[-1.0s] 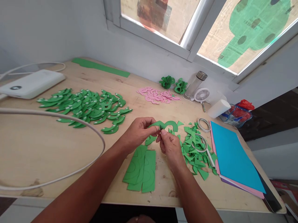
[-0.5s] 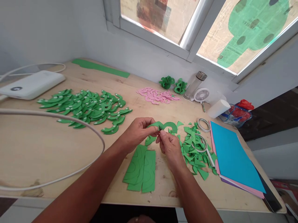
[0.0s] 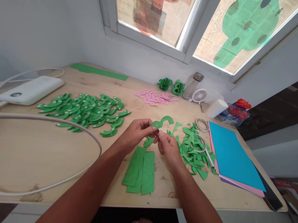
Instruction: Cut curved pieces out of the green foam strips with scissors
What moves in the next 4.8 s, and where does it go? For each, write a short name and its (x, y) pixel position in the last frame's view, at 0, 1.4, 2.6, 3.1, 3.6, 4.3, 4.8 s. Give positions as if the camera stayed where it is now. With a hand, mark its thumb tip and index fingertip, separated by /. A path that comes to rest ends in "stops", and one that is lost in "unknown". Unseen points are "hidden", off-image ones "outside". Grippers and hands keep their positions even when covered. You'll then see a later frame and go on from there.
small dark scissors: (159, 131) (164, 138) (177, 128) (177, 127) (163, 134) (167, 132) (170, 138)
curved green foam piece: (162, 121) (155, 133) (151, 140) (152, 139) stops
left hand: (160, 129)/(155, 133) (158, 125)/(159, 123) (146, 136)/(149, 141) (149, 135)/(155, 137) (139, 152)/(142, 149) (138, 162)/(140, 151) (138, 162)/(141, 153)
right hand: (160, 131)/(156, 144) (156, 141)/(158, 146) (171, 129)/(168, 131) (170, 128)/(168, 132) (165, 139)/(165, 136) (171, 137)/(170, 134) (169, 142)/(168, 140)

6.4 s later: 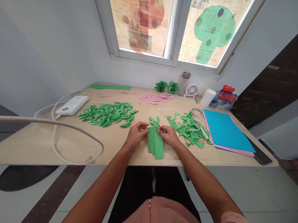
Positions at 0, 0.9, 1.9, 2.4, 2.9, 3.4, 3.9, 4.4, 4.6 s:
small dark scissors: (162, 129) (162, 133) (165, 123) (161, 116) stops
green foam strip with traced curves: (152, 139) (150, 130) (147, 110) (149, 105) (151, 107) stops
left hand: (150, 130)/(148, 127) (144, 123)/(139, 120) (158, 112)/(155, 115) (158, 106)/(157, 107) (159, 109)/(157, 110) stops
right hand: (157, 130)/(159, 135) (156, 133)/(159, 139) (166, 117)/(160, 125) (163, 110)/(160, 121) (163, 111)/(160, 122) stops

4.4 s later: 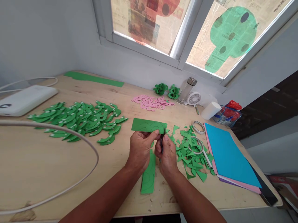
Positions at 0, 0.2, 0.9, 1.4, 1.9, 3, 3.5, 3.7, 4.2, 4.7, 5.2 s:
left hand: (162, 132)/(160, 135) (162, 132)/(160, 134) (162, 131)/(156, 130) (162, 131)/(155, 129) (162, 131)/(155, 128) (161, 131)/(158, 137) (161, 131)/(157, 132) stops
right hand: (166, 135)/(160, 148) (166, 135)/(160, 148) (165, 135)/(157, 144) (165, 135)/(157, 143) (165, 135)/(156, 143) (164, 136)/(155, 144) stops

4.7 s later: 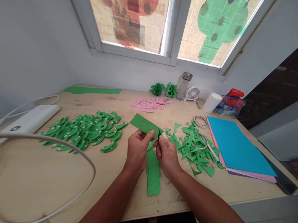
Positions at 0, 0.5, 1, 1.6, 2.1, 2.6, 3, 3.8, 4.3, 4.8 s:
stack of green foam strips: (153, 173) (153, 173) (153, 173) (153, 173) (153, 173) (160, 173) stops

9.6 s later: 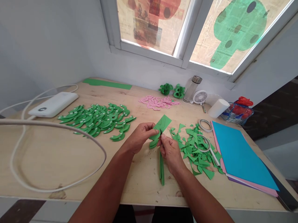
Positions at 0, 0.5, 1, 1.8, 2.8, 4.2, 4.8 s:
small dark scissors: (161, 136) (160, 137) (163, 134) (167, 134) (180, 131) (177, 129) (166, 132)
green foam strip with traced curves: (161, 126) (160, 126) (159, 121) (160, 120) (167, 125) (160, 125) (159, 124)
left hand: (162, 132)/(158, 136) (162, 132)/(157, 136) (162, 127)/(159, 130) (159, 126)/(155, 123) (170, 135)/(165, 132) (160, 125)/(156, 126) (161, 126)/(156, 127)
right hand: (161, 134)/(158, 146) (161, 134)/(158, 146) (164, 133)/(159, 143) (160, 136)/(161, 142) (174, 129)/(173, 132) (174, 132)/(171, 131) (169, 132)/(162, 141)

